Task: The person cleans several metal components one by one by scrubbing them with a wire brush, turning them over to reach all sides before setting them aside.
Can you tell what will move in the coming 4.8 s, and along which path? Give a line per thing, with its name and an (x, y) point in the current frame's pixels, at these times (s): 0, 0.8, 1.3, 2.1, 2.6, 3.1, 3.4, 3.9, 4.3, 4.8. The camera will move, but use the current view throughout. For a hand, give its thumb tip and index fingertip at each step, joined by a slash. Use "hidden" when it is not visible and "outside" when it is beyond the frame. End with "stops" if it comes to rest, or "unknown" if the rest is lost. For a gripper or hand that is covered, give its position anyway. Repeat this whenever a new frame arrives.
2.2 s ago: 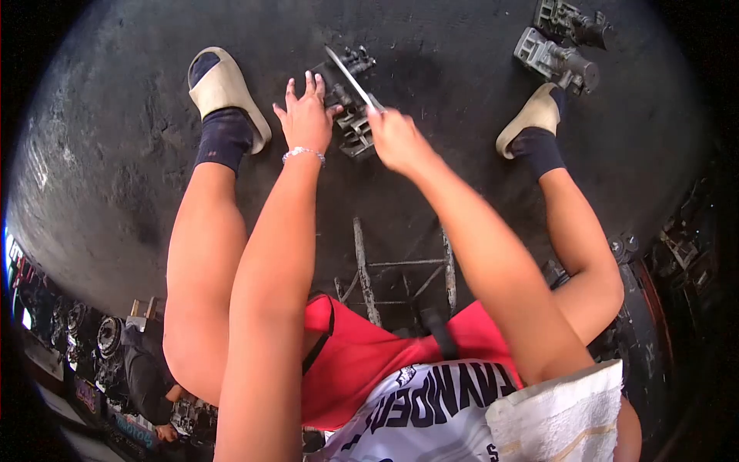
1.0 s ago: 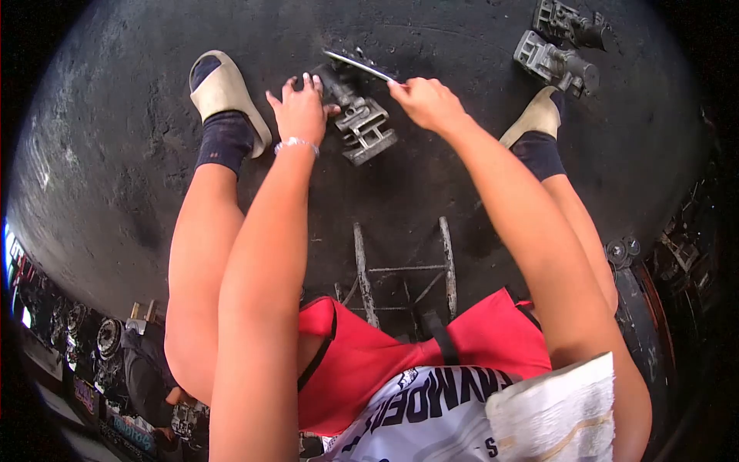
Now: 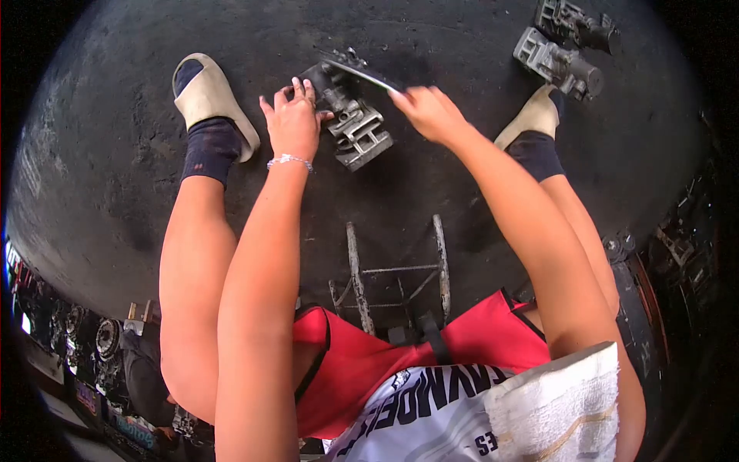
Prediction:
wire brush with red handle: (367, 77) (354, 69) (345, 65) (439, 101) (375, 90) (380, 81) (384, 63) (375, 59) (382, 69) (366, 86)
right hand: (391, 94)/(407, 106) (371, 90)/(387, 97) (367, 83)/(386, 96) (447, 130)/(460, 150) (381, 97)/(399, 118) (401, 97)/(425, 111) (406, 65)/(434, 61) (398, 63)/(428, 55) (401, 80)/(426, 91) (384, 139)/(386, 125)

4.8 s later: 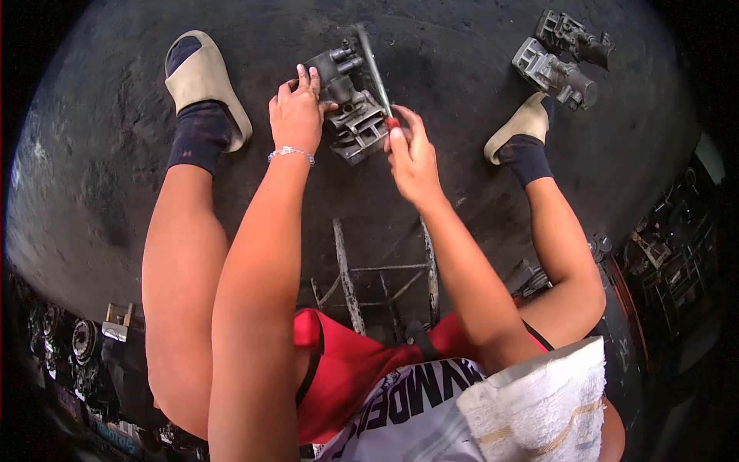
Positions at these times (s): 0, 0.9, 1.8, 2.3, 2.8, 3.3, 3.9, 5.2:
wire brush with red handle: (376, 79) (370, 66) (428, 92) (392, 76) (376, 33) (373, 41) (437, 78) (450, 150)
grey cast metal housing: (349, 103) (347, 105) (362, 106) (364, 101) (359, 97) (359, 98) (375, 118) (394, 123)
left hand: (331, 102)/(313, 69) (333, 104)/(313, 69) (343, 103)/(326, 67) (348, 103)/(326, 70) (347, 102)/(325, 69) (348, 104)/(325, 70) (358, 119)/(351, 79) (398, 124)/(397, 67)
right hand: (392, 134)/(392, 121) (378, 101)/(383, 77) (428, 152)/(437, 118) (398, 124)/(410, 88) (391, 87)/(389, 52) (393, 99)/(390, 69) (446, 126)/(453, 97) (442, 186)/(453, 167)

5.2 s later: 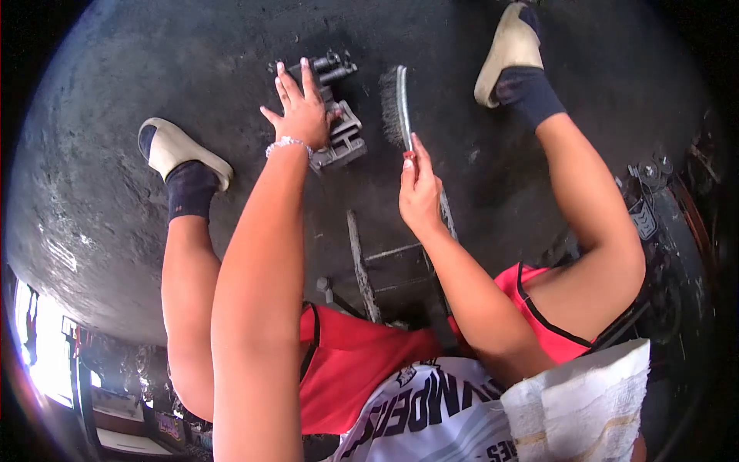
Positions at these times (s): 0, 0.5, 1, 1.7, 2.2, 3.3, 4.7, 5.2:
wire brush with red handle: (401, 113) (366, 57) (372, 93) (370, 59) (515, 98) (302, 106) (254, 126) (241, 103)
grey cast metal housing: (331, 112) hidden hidden (329, 110) (315, 115) (307, 105) (307, 114) (307, 113)
right hand: (406, 157)/(412, 130) (373, 101)/(377, 76) (375, 123)/(382, 98) (364, 91)/(376, 71) (579, 152)/(560, 114) (358, 117)/(332, 97) (277, 115)/(283, 102) (274, 117)/(280, 106)

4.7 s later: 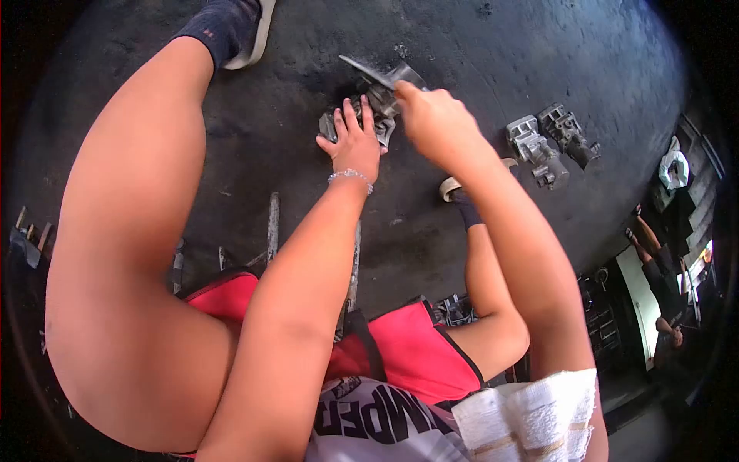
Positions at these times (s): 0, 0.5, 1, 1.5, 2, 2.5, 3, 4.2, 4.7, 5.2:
wire brush with red handle: (374, 76) (402, 57) (373, 86) (408, 95) (413, 82) (428, 103) (411, 103) (411, 97) (419, 125) (424, 112)
right hand: (415, 103)/(417, 97) (413, 101)/(415, 97) (411, 110)/(409, 100) (432, 129)/(431, 114) (443, 108)/(453, 138) (452, 132)/(453, 138) (433, 136)/(443, 139) (423, 135)/(429, 138) (415, 159)/(420, 163) (413, 142)/(405, 146)

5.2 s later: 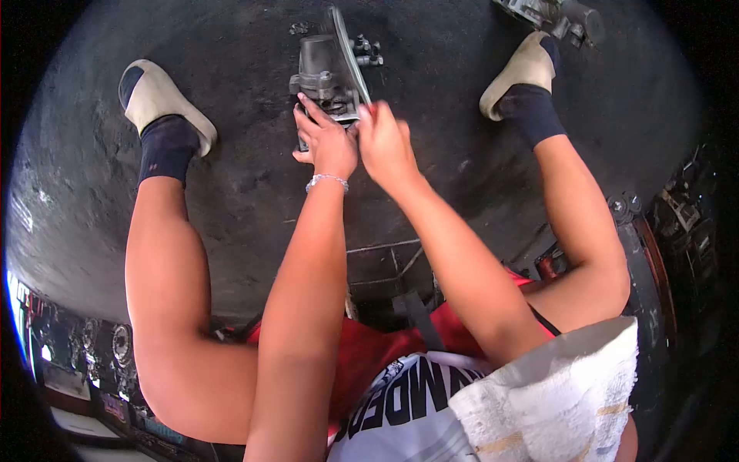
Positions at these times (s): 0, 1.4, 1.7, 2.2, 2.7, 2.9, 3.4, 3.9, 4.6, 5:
wire brush with red handle: (352, 64) (363, 94) (360, 61) (371, 89) (365, 67) (350, 44) (377, 76) (346, 38) (374, 69) (354, 54)
right hand: (363, 102)/(369, 107) (372, 129)/(382, 131) (366, 110)/(379, 111) (382, 127)/(395, 129) (380, 108)/(394, 108) (369, 92)/(384, 93) (389, 118)/(400, 125) (387, 75)/(406, 82) (391, 102)/(404, 108) (368, 96)/(383, 106)

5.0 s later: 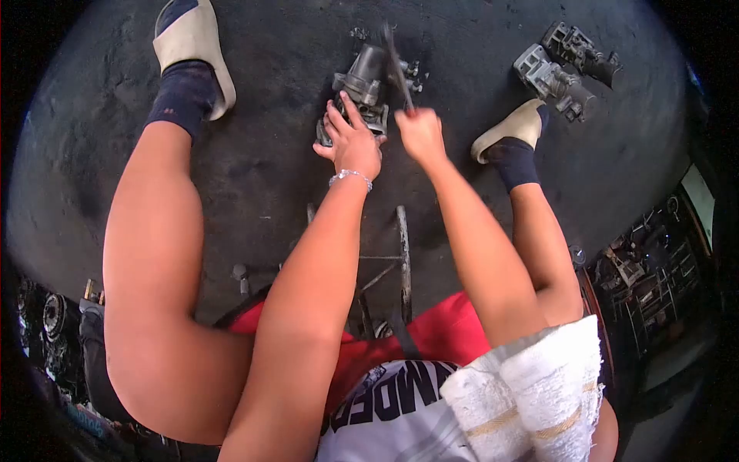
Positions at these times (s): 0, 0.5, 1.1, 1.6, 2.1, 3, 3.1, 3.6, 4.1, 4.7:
wire brush with red handle: (400, 75) (404, 66) (402, 79) (379, 66) (415, 95) (444, 162) (458, 194) (599, 180) (623, 209) (612, 209)
grey cast metal housing: (361, 92) (361, 93) (360, 95) (364, 93) (362, 93) (361, 94) (363, 94) (367, 100) (383, 106) (370, 104)
left hand: (380, 140)/(340, 94) (380, 139)/(338, 93) (381, 141)/(340, 97) (380, 140)/(340, 94) (383, 137)/(342, 95) (382, 139)/(333, 92) (380, 138)/(331, 85) (334, 94)/(315, 57) (399, 80)/(403, 35) (388, 94)/(381, 57)
right hand: (399, 115)/(405, 128) (398, 112)/(403, 126) (398, 123)/(401, 134) (397, 112)/(405, 122) (426, 131)/(438, 137) (466, 206)/(474, 208) (493, 237)/(502, 236) (600, 229)/(596, 219) (610, 237)/(610, 229) (600, 250)/(604, 236)

